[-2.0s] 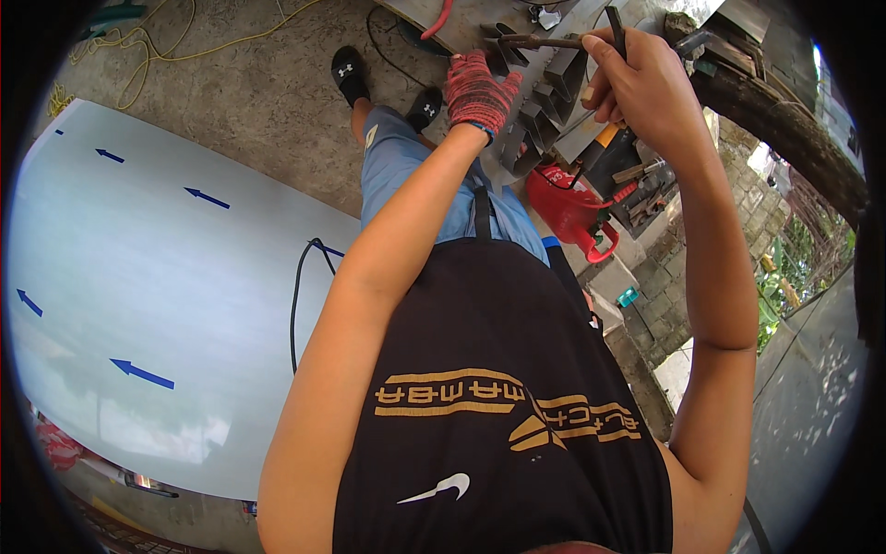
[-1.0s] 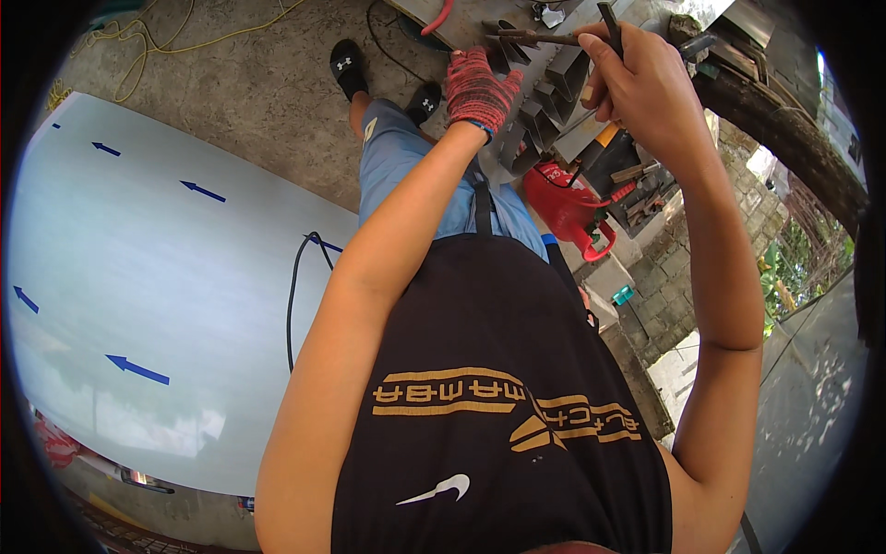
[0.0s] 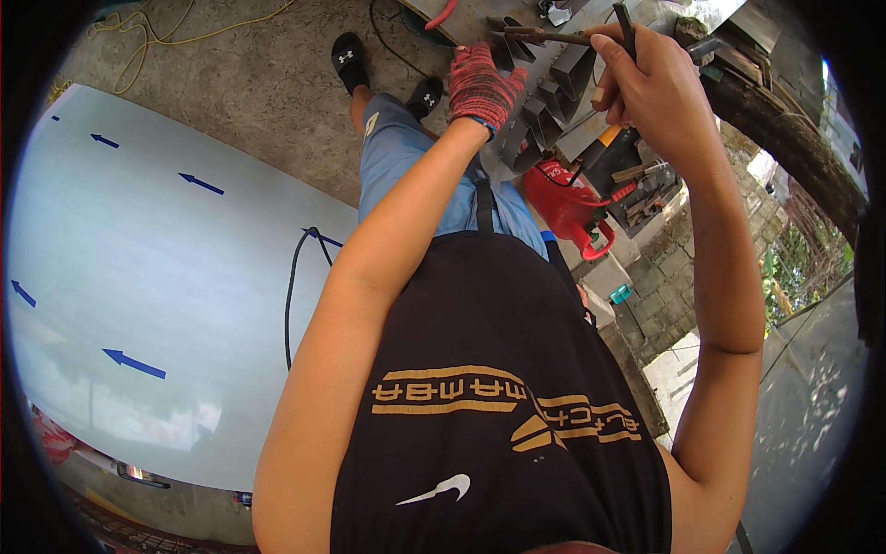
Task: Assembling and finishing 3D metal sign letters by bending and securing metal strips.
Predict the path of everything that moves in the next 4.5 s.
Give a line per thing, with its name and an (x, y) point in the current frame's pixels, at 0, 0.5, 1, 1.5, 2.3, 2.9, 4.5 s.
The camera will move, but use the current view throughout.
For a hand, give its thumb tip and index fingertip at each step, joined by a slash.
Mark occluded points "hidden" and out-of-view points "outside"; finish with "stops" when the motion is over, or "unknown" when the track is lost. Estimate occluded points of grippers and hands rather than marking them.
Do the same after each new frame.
T-shaped metal bending tool: (570, 39) (575, 67) (577, 66) (575, 64) (573, 54) (550, 34) (527, 30)
right hand: (598, 39)/(593, 39) (595, 89)/(589, 84) (608, 88)/(600, 83) (609, 80)/(601, 76) (608, 61)/(601, 57) (567, 25)/(563, 29) (562, 38)/(559, 30)

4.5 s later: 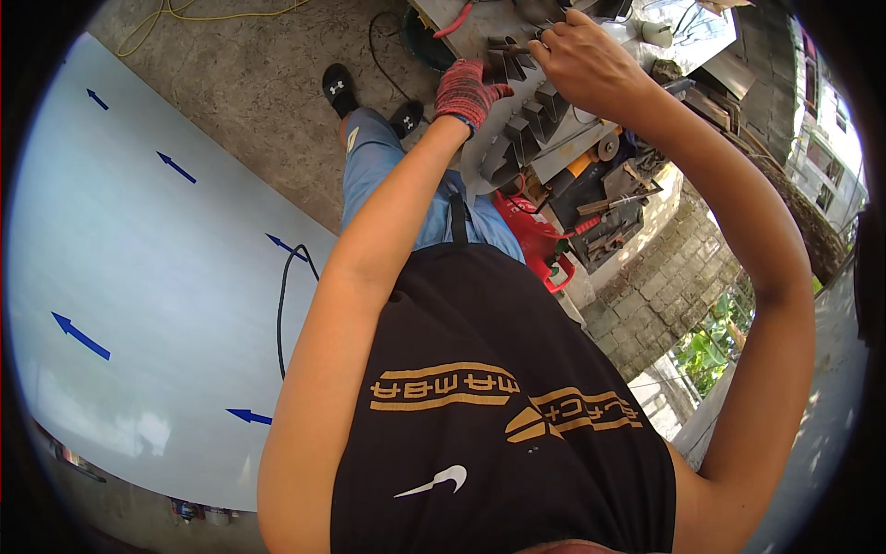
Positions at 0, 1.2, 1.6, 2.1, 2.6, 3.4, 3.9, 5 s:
T-shaped metal bending tool: (526, 50) (531, 53) (525, 51) (522, 50) (526, 52) (531, 50) (538, 50) (550, 39)
curved 3D sheet-metal sign letter: (515, 116) (510, 112) (507, 113) (503, 117) (507, 115) (507, 114) (490, 125) (490, 125)
left hand: (510, 94)/(478, 67) (503, 79)/(513, 50) (498, 78)/(513, 53) (493, 78)/(505, 42) (499, 90)/(470, 63) (499, 60)/(496, 44) (485, 66)/(489, 41) (487, 51)/(485, 32)
right hand: (555, 60)/(554, 53) (560, 62)/(548, 50) (559, 67)/(548, 54) (555, 69)/(552, 51) (562, 65)/(569, 58) (558, 72)/(566, 64) (549, 66)/(562, 63) (554, 82)/(560, 78)

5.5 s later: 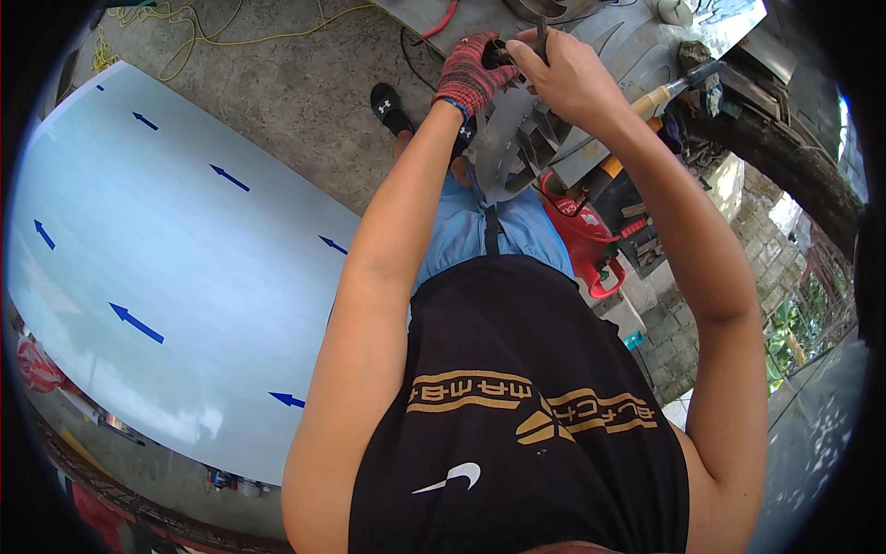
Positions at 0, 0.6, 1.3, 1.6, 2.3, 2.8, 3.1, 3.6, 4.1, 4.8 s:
T-shaped metal bending tool: (515, 53) (517, 57) (681, 99) (657, 116) (604, 117) (591, 120) stops
curved 3D sheet-metal sign letter: (515, 119) (514, 116) (529, 102) (522, 104) (521, 101) (517, 107) (512, 110) (505, 116) stops
left hand: (513, 75)/(493, 35) (517, 72)/(495, 33) (502, 88)/(464, 65) (501, 91)/(463, 60) (500, 81)/(464, 54) (494, 76)/(457, 49) (479, 69)/(459, 52) (476, 83)/(466, 72) (492, 79)/(477, 73) (491, 76)/(472, 63)
right hand: (512, 54)/(541, 64) (519, 50)/(531, 52) (703, 140)/(689, 121) (670, 158)/(664, 140) (593, 164)/(591, 139) (588, 157)/(582, 138) (538, 116)/(535, 96) (514, 103)/(512, 92) (513, 106)/(506, 95) (515, 96)/(517, 89)

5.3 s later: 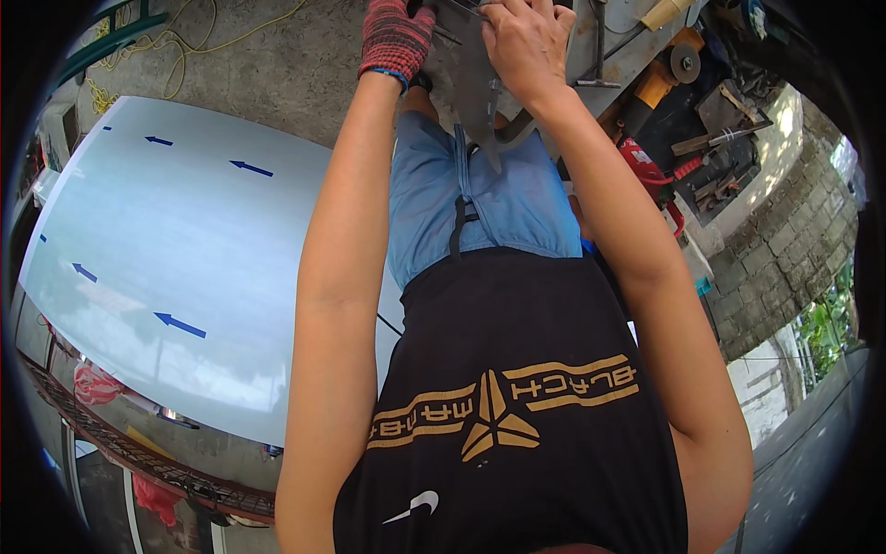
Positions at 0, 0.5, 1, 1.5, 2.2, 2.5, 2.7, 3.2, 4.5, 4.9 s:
T-shaped metal bending tool: (601, 39) (601, 39) (601, 39) (601, 39) (600, 29) (601, 68) (610, 79) outside outside outside
curved 3D sheet-metal sign letter: (485, 58) (487, 60) (489, 55) (488, 44) (506, 31) (515, 32) (525, 36) (526, 24) (537, 10) (531, 5)
left hand: (420, 5)/outside outside outside (433, 6)/(421, 1) (469, 5)/(441, 11) (477, 4)/(453, 10) (486, 4)/(459, 10) outside/(467, 7) outside/(470, 7) outside/(468, 6)
right hand: (486, 19)/(488, 12) (485, 21)/(488, 14) (486, 21)/(487, 13) (502, 27)/(494, 16) (606, 30)/(594, 21) (624, 40)/(617, 34) (664, 75)/(656, 60) outside outside outside

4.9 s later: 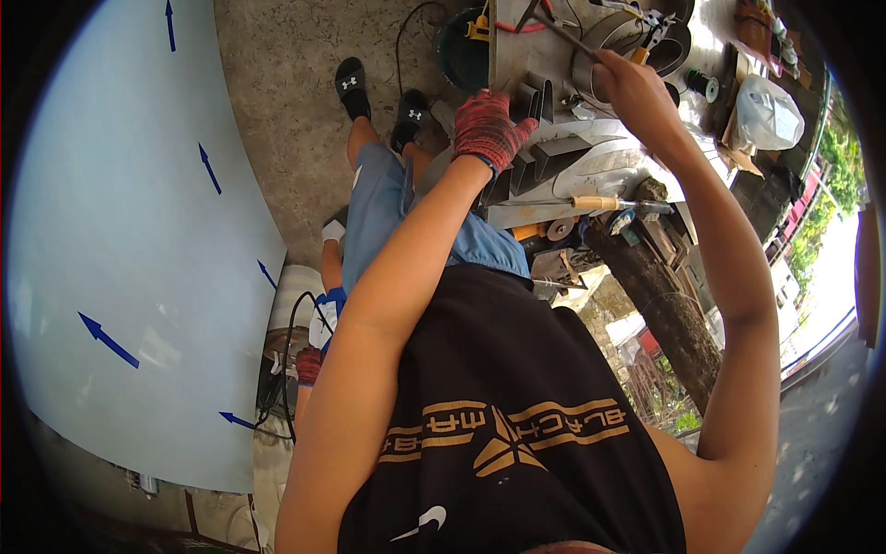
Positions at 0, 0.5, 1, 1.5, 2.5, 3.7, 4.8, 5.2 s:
T-shaped metal bending tool: (570, 37) (571, 84) (568, 84) (578, 53) (572, 43) (566, 75) (579, 45) (570, 63)
right hand: (595, 84)/(594, 75) (597, 101)/(596, 92) (598, 99)/(602, 102) (611, 78)/(608, 66) (600, 84)/(597, 74) (601, 96)/(597, 86) (606, 79)/(605, 68) (598, 92)/(595, 79)

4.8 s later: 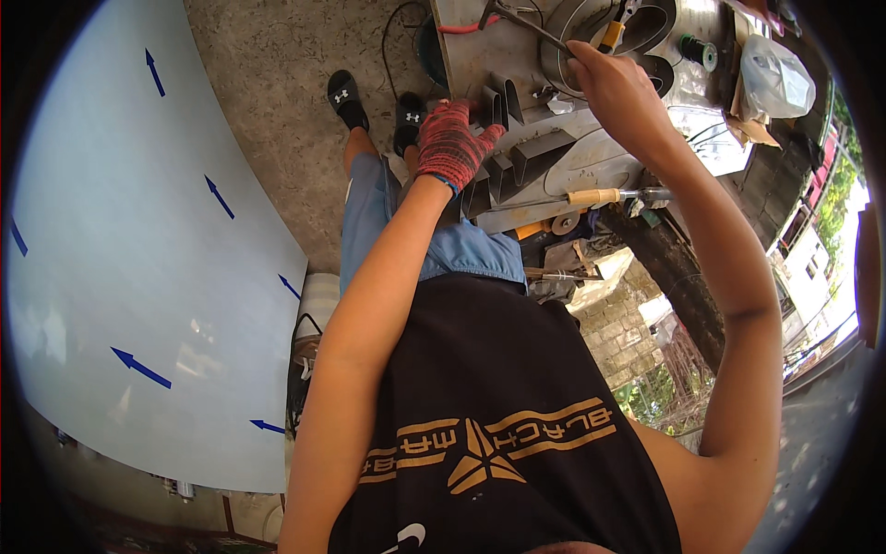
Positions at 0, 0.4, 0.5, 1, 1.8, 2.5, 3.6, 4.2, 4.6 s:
T-shaped metal bending tool: (540, 30) (534, 52) (540, 30) (533, 34) (581, 151) (568, 173) (570, 91) (533, 68) (532, 33)
curved 3D sheet-metal sign letter: (509, 150) (510, 152) (510, 149) (510, 149) (477, 149) (474, 142) (502, 145) (512, 142) (509, 141)
left hand: (498, 130)/(470, 107) (496, 130)/(469, 107) (501, 132)/(474, 107) (498, 130)/(471, 105) (450, 103)/(461, 68) (439, 84)/(440, 67) (499, 111)/(470, 94) (504, 121)/(469, 99) (503, 121)/(468, 101)
right hand: (574, 64)/(574, 51) (568, 81)/(565, 66) (576, 62)/(572, 46) (573, 69)/(570, 52) (583, 188)/(577, 175) (551, 200)/(554, 189) (595, 123)/(581, 85) (569, 84)/(542, 60) (579, 74)/(549, 40)

